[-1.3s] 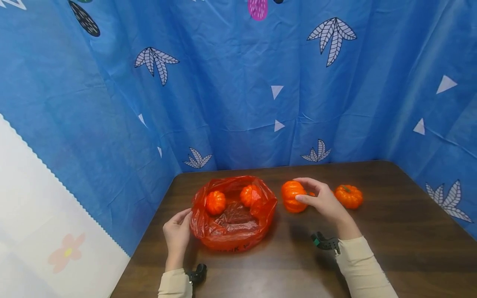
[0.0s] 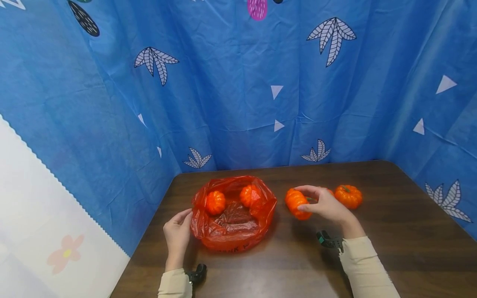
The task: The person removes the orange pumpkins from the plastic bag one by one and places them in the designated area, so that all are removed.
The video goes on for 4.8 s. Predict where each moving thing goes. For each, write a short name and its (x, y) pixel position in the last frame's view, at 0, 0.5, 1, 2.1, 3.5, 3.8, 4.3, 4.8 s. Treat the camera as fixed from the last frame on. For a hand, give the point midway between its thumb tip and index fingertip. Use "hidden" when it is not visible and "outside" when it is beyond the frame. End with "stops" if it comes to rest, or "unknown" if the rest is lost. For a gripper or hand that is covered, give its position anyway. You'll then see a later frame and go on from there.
small orange pumpkin: (300, 205) (301, 209) (304, 212) (304, 217) stops
right hand: (296, 200) (298, 205) (300, 208) (298, 215) (297, 220) (299, 218) (300, 212) (295, 204)

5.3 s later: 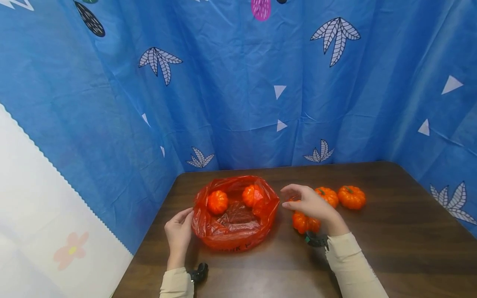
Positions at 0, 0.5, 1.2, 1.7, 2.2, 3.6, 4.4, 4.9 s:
small orange pumpkin: (253, 196) (253, 196) (253, 196) (252, 196) (252, 196) (248, 201) (247, 204) (246, 205)
right hand: (282, 201) (262, 194) (247, 191) (251, 191) (253, 191) (253, 198) (251, 201) (250, 203)

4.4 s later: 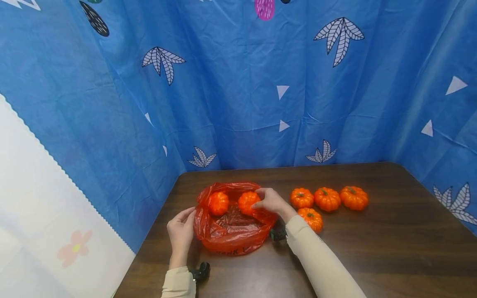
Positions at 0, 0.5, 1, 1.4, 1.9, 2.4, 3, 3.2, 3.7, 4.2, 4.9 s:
small orange pumpkin: (249, 204) (248, 205) (247, 207) (247, 203) (245, 202) (242, 201) (245, 201) (247, 203) (253, 204) (257, 207) (259, 209)
right hand: (253, 201) (252, 203) (251, 204) (250, 200) (248, 199) (245, 200) (250, 201) (250, 203) (256, 204) (260, 207) (263, 208)

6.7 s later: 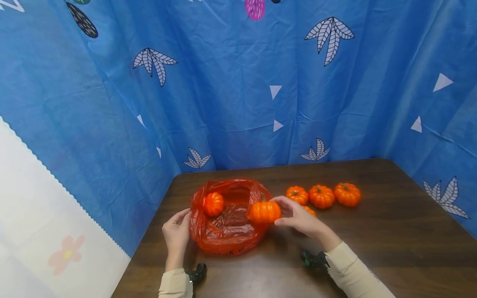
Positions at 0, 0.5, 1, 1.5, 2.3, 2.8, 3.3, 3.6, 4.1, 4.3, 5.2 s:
small orange pumpkin: (265, 213) (272, 217) (278, 218) (286, 215) (295, 213) (307, 214) (317, 209) (323, 208) (330, 211) (331, 211) (334, 216)
right hand: (271, 214) (278, 217) (285, 219) (291, 215) (302, 215) (314, 214) (323, 210) (329, 208) (338, 212) (340, 213) (341, 217)

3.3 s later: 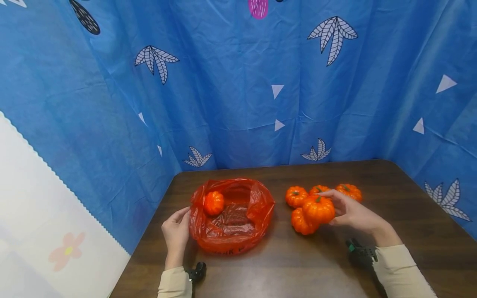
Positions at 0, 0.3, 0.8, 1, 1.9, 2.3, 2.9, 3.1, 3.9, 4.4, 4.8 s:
small orange pumpkin: (318, 209) (324, 208) (331, 211) (333, 212) (335, 216) stops
right hand: (324, 210) (330, 209) (339, 213) (341, 214) (342, 218) (341, 220) (341, 221) (341, 221) (342, 223) (342, 218) (340, 207)

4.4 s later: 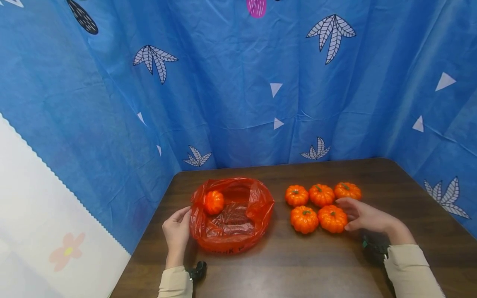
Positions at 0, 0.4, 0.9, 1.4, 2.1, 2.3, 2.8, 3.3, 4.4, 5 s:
right hand: (341, 217) (340, 206) (327, 199) (304, 195) (270, 194) (263, 194) (246, 196) (234, 198) (221, 202) (218, 203)

